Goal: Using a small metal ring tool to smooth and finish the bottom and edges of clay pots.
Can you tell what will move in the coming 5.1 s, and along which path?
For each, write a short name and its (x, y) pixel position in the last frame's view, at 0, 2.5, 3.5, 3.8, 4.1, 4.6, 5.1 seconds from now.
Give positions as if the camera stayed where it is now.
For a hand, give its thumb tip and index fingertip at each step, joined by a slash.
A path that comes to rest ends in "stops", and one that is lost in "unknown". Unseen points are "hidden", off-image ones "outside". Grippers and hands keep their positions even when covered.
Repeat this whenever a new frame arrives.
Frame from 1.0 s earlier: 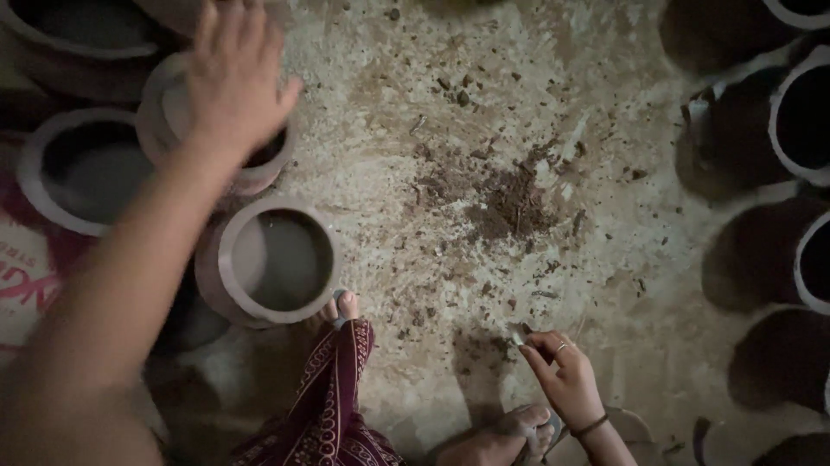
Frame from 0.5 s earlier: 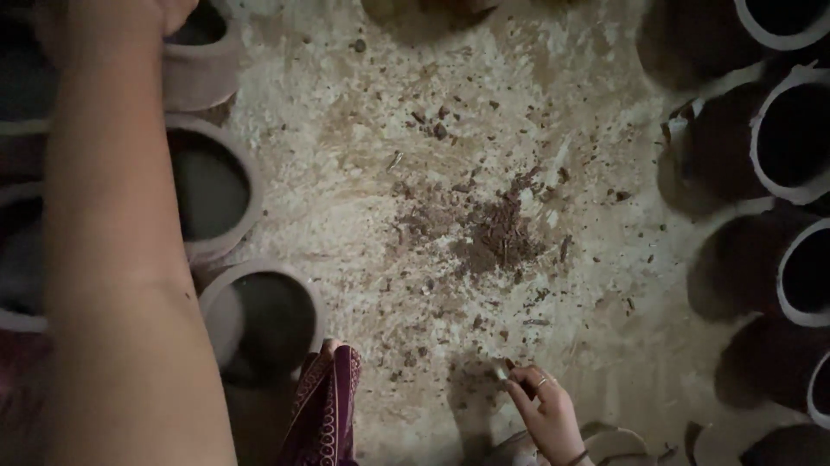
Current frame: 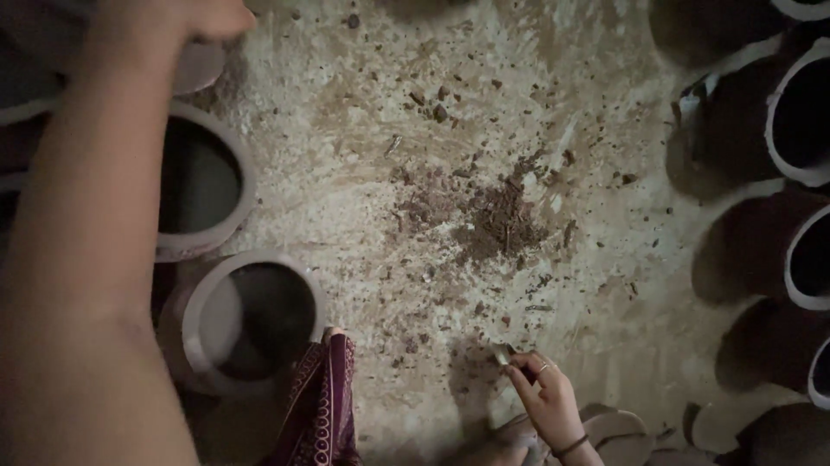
small metal ring tool: (501, 355) (465, 391) (483, 345) (500, 355) (510, 368) (513, 380) (509, 371)
left hand: (241, 14)/(213, 1) (446, 356)/(458, 371) (502, 386)/(503, 323) (508, 395)/(517, 337) (501, 382)/(542, 366) (511, 395)/(549, 387) (510, 386)/(550, 385)
right hand: (511, 370)/(514, 365) (508, 406)/(509, 384) (492, 349)/(495, 328) (511, 349)/(508, 332) (506, 354)/(498, 355) (502, 368)/(494, 353) (502, 362)/(501, 361)

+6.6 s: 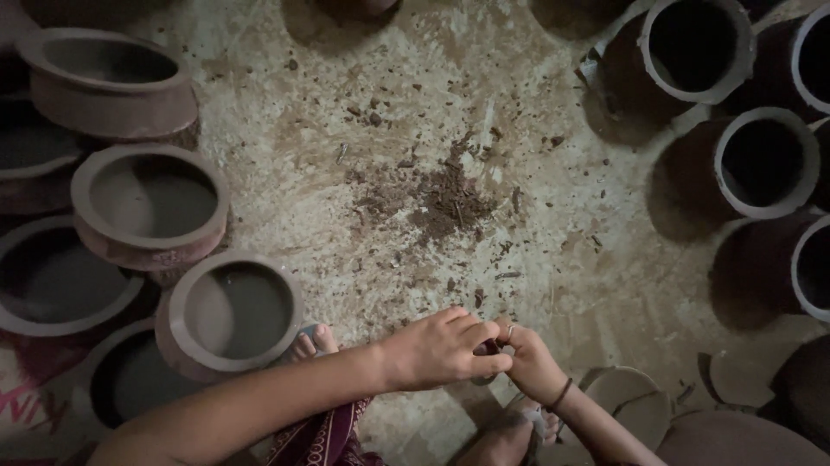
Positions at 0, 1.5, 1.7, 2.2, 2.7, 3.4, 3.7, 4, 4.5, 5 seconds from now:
small metal ring tool: (486, 352) (484, 357) (485, 358) (482, 357) (470, 355) (475, 309) (460, 273) (473, 279) hidden hidden
small brown clay pot: (748, 166) (748, 166) (748, 166) (748, 166) (758, 186) (561, 294) (560, 294) (563, 298) (568, 304) (566, 319)
left hand: (478, 364)/(503, 360) (479, 379)/(505, 372) (475, 375)/(504, 373) (471, 376)/(503, 371) (452, 377)/(490, 364) (483, 324)/(488, 291) (468, 279)/(457, 257) (480, 281)/(477, 257) (592, 277)/(590, 274) (579, 289)/(574, 277)
right hand: (489, 356)/(481, 346) (482, 361)/(472, 348) (479, 360)/(472, 350) (623, 242)/(672, 202) (692, 209)/(704, 216) (497, 341)/(514, 333) (472, 327)/(488, 317) (477, 335)/(485, 322) (476, 336)/(481, 331) (520, 366)/(518, 355)

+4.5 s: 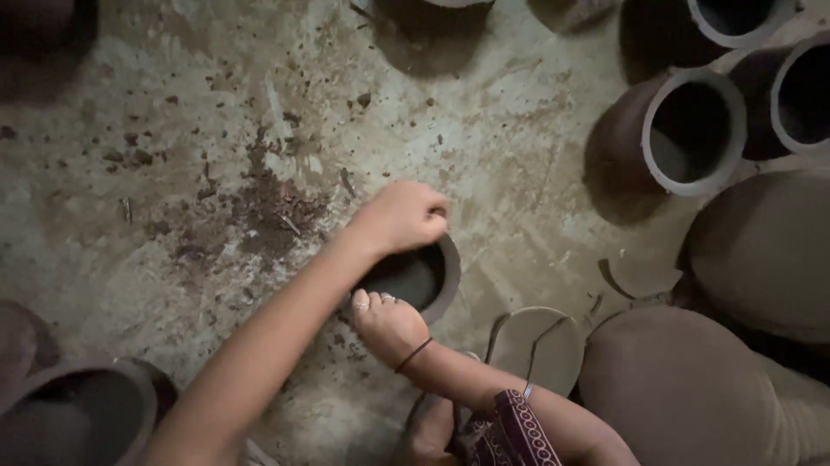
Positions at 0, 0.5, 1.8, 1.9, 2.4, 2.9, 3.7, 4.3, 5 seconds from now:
small metal ring tool: hidden hidden hidden hidden (325, 263) (331, 255) (342, 242) (332, 235) (319, 226)
small brown clay pot: (403, 269) (396, 294) (390, 263) (380, 263) (384, 270) (402, 263) (436, 252) (448, 259) (446, 247)
left hand: (438, 220)/(440, 216) (435, 235)/(430, 222) (462, 264)/(461, 258) (455, 277)/(455, 271) (335, 253)/(328, 233) (396, 208)/(409, 201) (357, 225)/(361, 205) (474, 222)/(478, 219) (337, 241)/(333, 191)
right hand: (365, 315)/(369, 308) (414, 328)/(411, 317) (400, 270)/(400, 269) (409, 264)/(410, 263) (390, 352)/(391, 314) (371, 321)/(371, 310) (402, 333)/(410, 302) (406, 312)/(407, 309) (416, 276)/(436, 278)

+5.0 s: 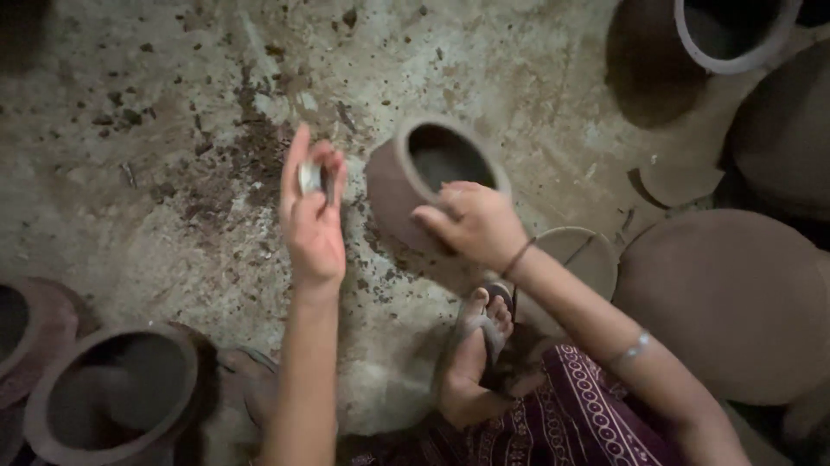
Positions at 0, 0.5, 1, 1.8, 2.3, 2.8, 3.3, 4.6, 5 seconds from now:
small metal ring tool: (313, 180) (344, 188) (467, 263) (477, 273) (497, 266) (400, 201) (450, 259) (472, 275) (450, 267)
small brown clay pot: (434, 184) (425, 248) (457, 232) (469, 233) (502, 224) (519, 224) (489, 222) (524, 232) (547, 228)
left hand: (333, 194)/(323, 142) (333, 199)/(351, 157) (514, 287)/(454, 215) (508, 303)/(494, 228) (504, 298)/(504, 225) (413, 215)/(413, 189) (437, 282)/(449, 195) (488, 303)/(470, 230) (475, 283)/(466, 226)
right hand: (421, 224)/(443, 225) (487, 274)/(500, 293) (584, 220)/(480, 253) (568, 218)/(508, 256) (577, 207)/(549, 241) (617, 230)/(564, 220) (564, 249)/(548, 272) (623, 220)/(574, 244) (655, 212)/(599, 197)

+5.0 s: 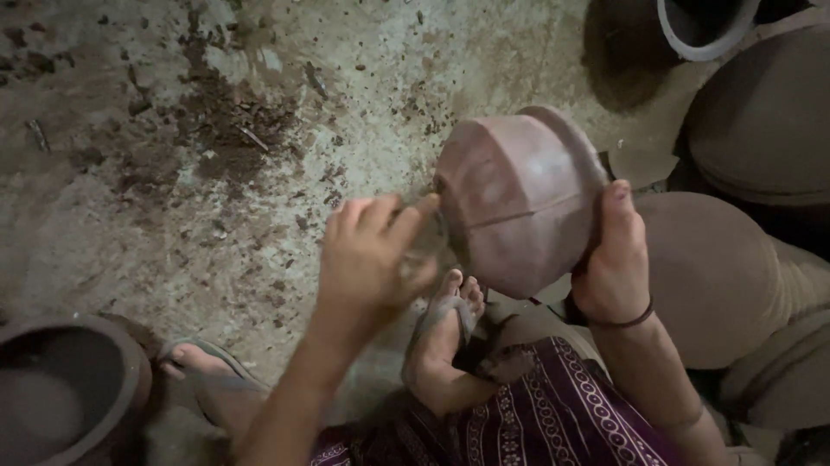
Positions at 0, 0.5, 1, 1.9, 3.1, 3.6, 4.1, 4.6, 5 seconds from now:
small metal ring tool: (420, 249) (450, 242) (441, 235) (439, 236) (433, 248) (383, 189) (360, 144) (359, 194) (406, 214)
small brown clay pot: (519, 202) (497, 214) (489, 210) (479, 217) (476, 210) (462, 217) (458, 203) (468, 187) (446, 179)
left hand: (447, 264)/(436, 203) (472, 276)/(432, 205) (456, 266)/(464, 200) (458, 260)/(452, 200) (458, 274)/(455, 211) (418, 216)/(403, 170) (357, 161)/(366, 113) (374, 227)/(332, 137) (409, 230)/(403, 171)
right hand: (630, 183)/(569, 169) (671, 213)/(528, 239) (655, 210)/(512, 235) (626, 218)/(501, 238) (629, 183)/(495, 209) (545, 231)/(511, 240) (523, 214)/(487, 218) (558, 151)/(506, 146) (522, 143)/(467, 145)

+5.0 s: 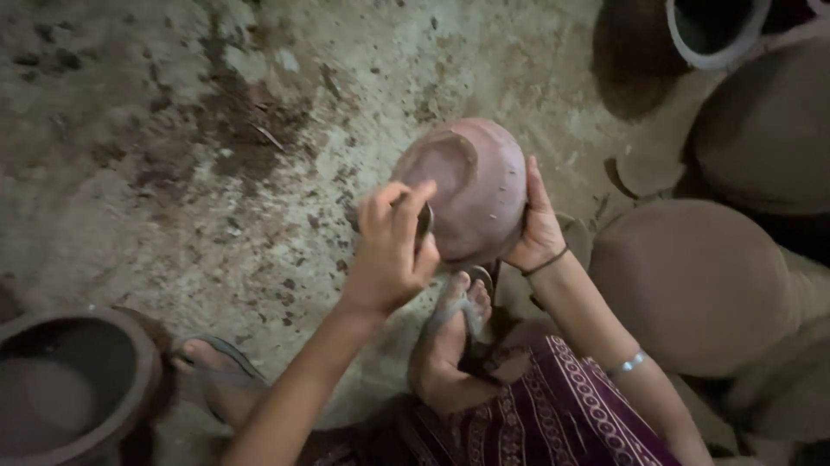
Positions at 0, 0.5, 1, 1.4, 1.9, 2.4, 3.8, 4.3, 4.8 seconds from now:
small metal ring tool: (423, 221) hidden hidden hidden hidden (453, 176) (444, 233) (490, 158) (482, 180)
small brown clay pot: (460, 192) (440, 198) (432, 203) (442, 197) (440, 190) (438, 192) (460, 177) (440, 179) (447, 183)
left hand: (424, 237)/(422, 181) (461, 215)/(476, 171) (419, 135)/(417, 101) (445, 151)/(448, 108) (389, 152)/(388, 130) (467, 182)/(474, 135) (472, 241)/(449, 200) (510, 169)/(487, 124) (499, 190)/(480, 142)
right hand: (535, 160)/(482, 160) (507, 153)/(464, 159) (484, 154)/(459, 146) (498, 157)/(465, 156) (509, 152)/(475, 151) (509, 154)/(471, 152) (537, 131)/(487, 135) (513, 139)/(474, 143) (508, 141)/(480, 139)

